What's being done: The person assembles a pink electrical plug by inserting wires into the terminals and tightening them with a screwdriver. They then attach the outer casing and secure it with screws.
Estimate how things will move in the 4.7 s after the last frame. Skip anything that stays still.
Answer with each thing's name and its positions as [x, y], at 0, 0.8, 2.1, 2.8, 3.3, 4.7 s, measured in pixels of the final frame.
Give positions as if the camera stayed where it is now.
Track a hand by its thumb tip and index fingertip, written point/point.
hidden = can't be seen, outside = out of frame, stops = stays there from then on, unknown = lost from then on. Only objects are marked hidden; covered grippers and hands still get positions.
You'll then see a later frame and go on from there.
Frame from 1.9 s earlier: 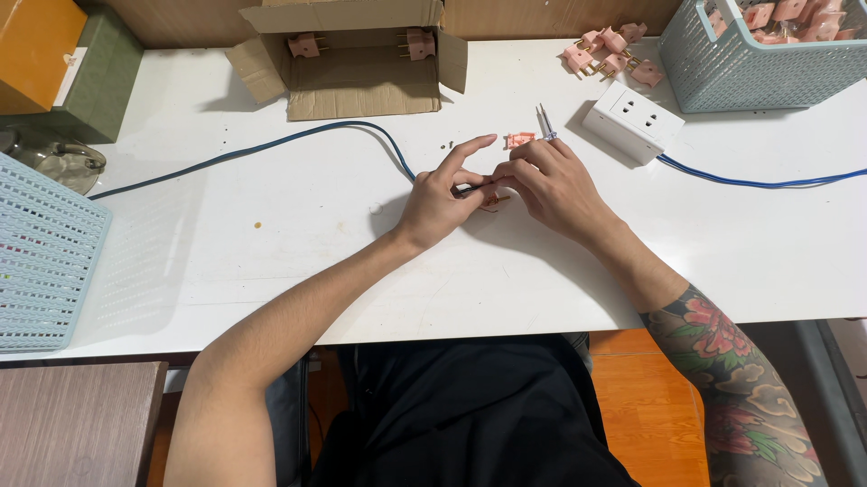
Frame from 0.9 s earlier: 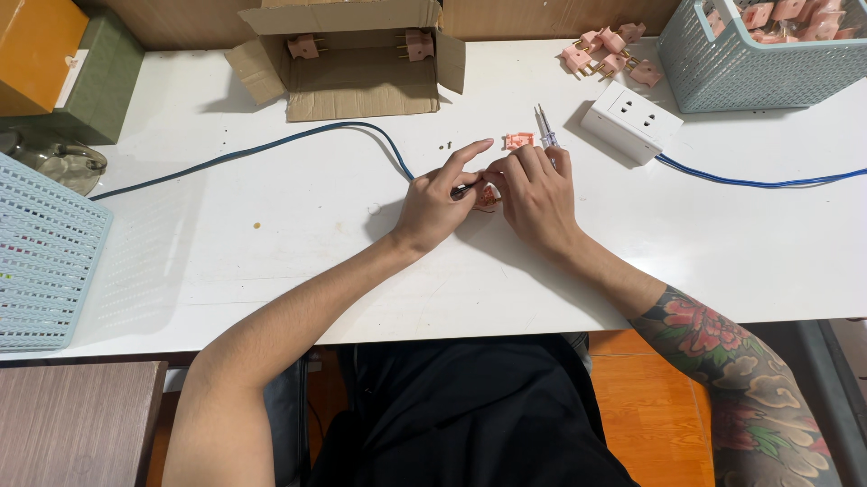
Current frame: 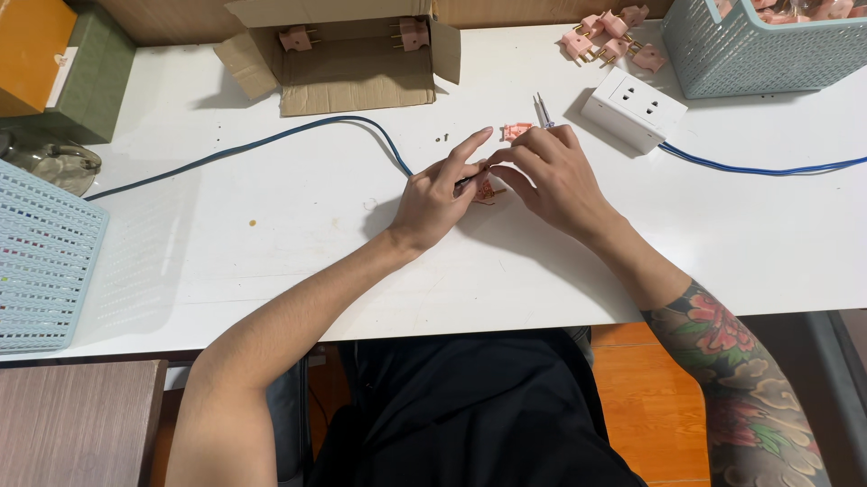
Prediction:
clear-handled screwdriver: [546, 119] [546, 119] [546, 119] [546, 119] [546, 119] [581, 103]
left hand: [477, 174]/[489, 132] [472, 178]/[490, 131] [485, 175]/[471, 117] stops
right hand: [496, 166]/[496, 160] [488, 165]/[501, 163] [502, 163]/[501, 160] [503, 159]/[501, 156] [502, 164]/[500, 159] [599, 95]/[598, 80]

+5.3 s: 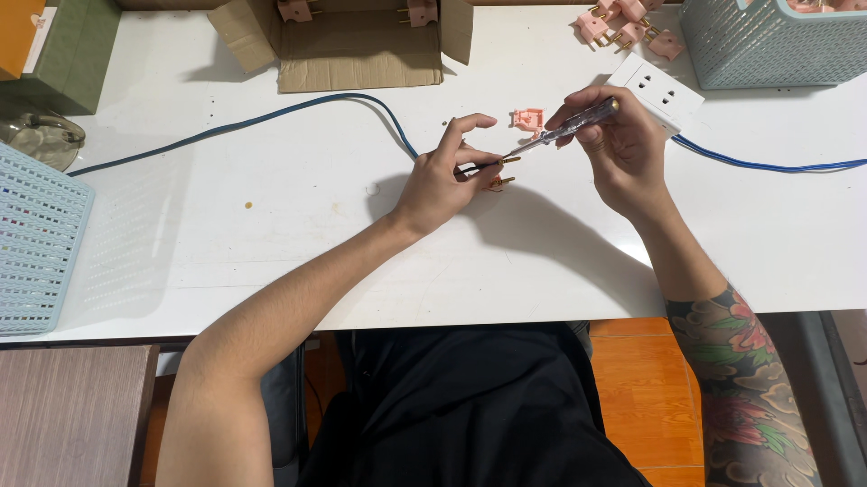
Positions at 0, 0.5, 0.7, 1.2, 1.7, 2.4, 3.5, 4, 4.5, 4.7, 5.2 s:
clear-handled screwdriver: [562, 130] [558, 134] [555, 138] [553, 140] [552, 140] [549, 142] [542, 145] [544, 150] [588, 83] [571, 104] [579, 106]
left hand: [500, 171]/[492, 126] [500, 172]/[494, 132] [499, 175]/[497, 133] [499, 175]/[498, 134] [496, 174]/[501, 136] [497, 173]/[502, 136] [500, 170]/[492, 146] [498, 175]/[482, 162] [491, 154]/[458, 137] [493, 156]/[457, 136] [495, 161]/[468, 139]
right hand: [586, 128]/[573, 104] [577, 134]/[563, 108] [576, 137]/[562, 94] [573, 134]/[568, 94] [560, 138]/[556, 98] [559, 142]/[551, 107] [564, 138]/[546, 126] [557, 141]/[557, 132] [608, 96]/[596, 83] [596, 130]/[584, 99] [510, 156]/[504, 152]

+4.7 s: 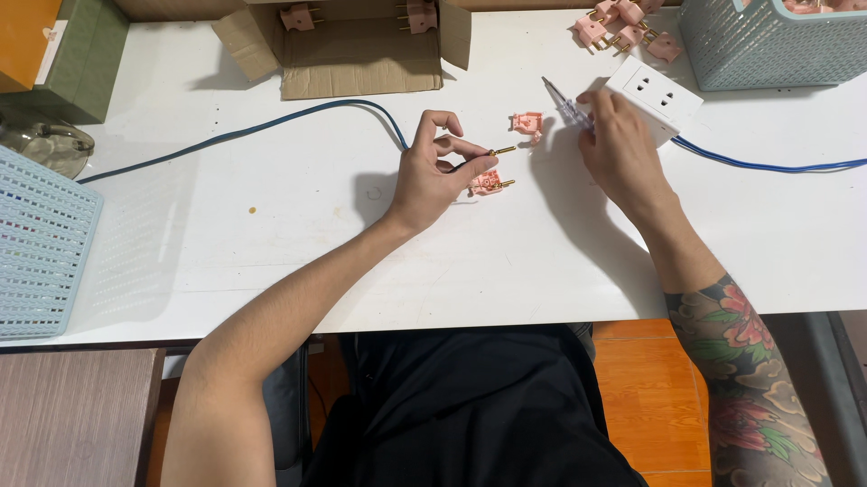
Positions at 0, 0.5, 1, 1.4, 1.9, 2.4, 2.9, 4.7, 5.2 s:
left hand: [493, 160]/[457, 140] [495, 164]/[468, 143] [496, 166]/[475, 139] [492, 164]/[477, 135] [493, 165]/[481, 139] [495, 164]/[481, 138] [496, 165]/[482, 140] [494, 168]/[490, 128] [494, 167]/[490, 126]
right hand: [596, 132]/[584, 103] [509, 159]/[504, 155] [513, 155]/[511, 151] [512, 158]/[509, 154] [513, 161]/[508, 159] [514, 162]/[508, 159] [512, 163]/[507, 161] [509, 160]/[505, 153] [511, 158]/[506, 147]

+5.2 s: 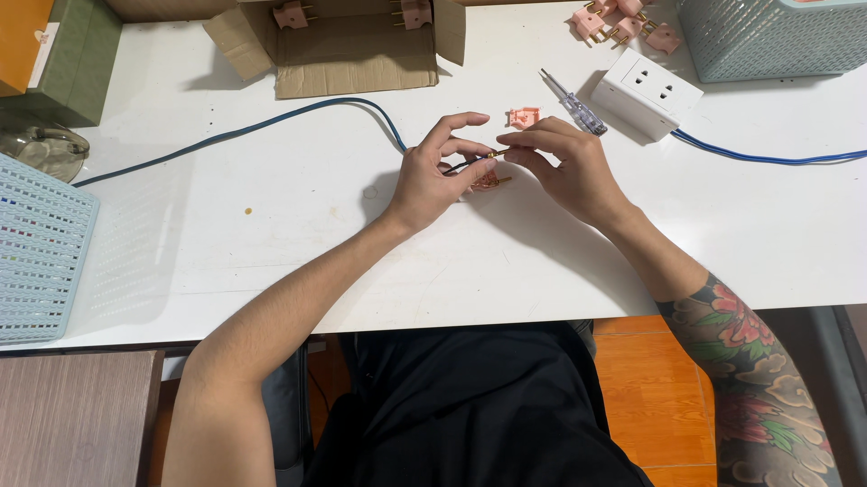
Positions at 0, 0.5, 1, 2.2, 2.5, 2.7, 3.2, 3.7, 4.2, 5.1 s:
brass plug pin: [500, 153] [497, 150] [496, 156] [496, 153] [495, 154] [495, 154] [495, 154] [496, 168] stops
left hand: [490, 164]/[485, 122] [487, 160]/[482, 123] [484, 165]/[485, 127] [484, 165]/[486, 127] [487, 164]/[485, 127] [484, 165]/[486, 129] [485, 162]/[483, 127] [502, 183]/[492, 133] [480, 201]/[487, 161] [479, 190]/[487, 171]
right hand: [508, 154]/[502, 142] [510, 151]/[505, 146] [509, 153]/[504, 150] [511, 150]/[507, 150] [509, 151]/[505, 150] [510, 151]/[505, 150] [507, 156]/[498, 150] [507, 170]/[499, 161] stops

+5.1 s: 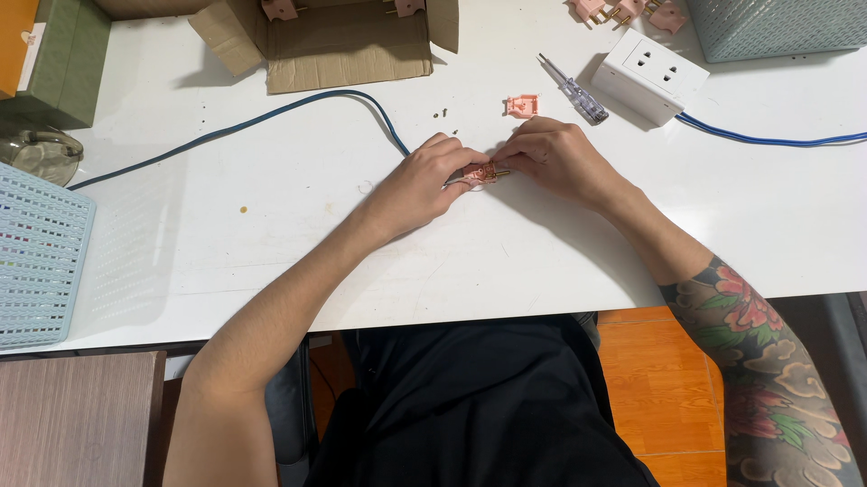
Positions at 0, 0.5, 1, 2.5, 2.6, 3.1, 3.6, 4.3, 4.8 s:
left hand: [476, 183]/[484, 164] [474, 184]/[483, 166] [487, 200]/[490, 160] [491, 161]/[485, 160] [491, 159]/[485, 159] [496, 181]/[489, 157] [497, 174]/[493, 147] [493, 165]/[490, 155] [491, 159]/[481, 157]
right hand: [504, 163]/[498, 158] [503, 165]/[496, 159] [516, 176]/[515, 163] [506, 162]/[497, 152] [502, 160]/[495, 150] [505, 158]/[498, 149] [504, 161]/[500, 156] [501, 168]/[500, 151] [499, 166]/[496, 147]

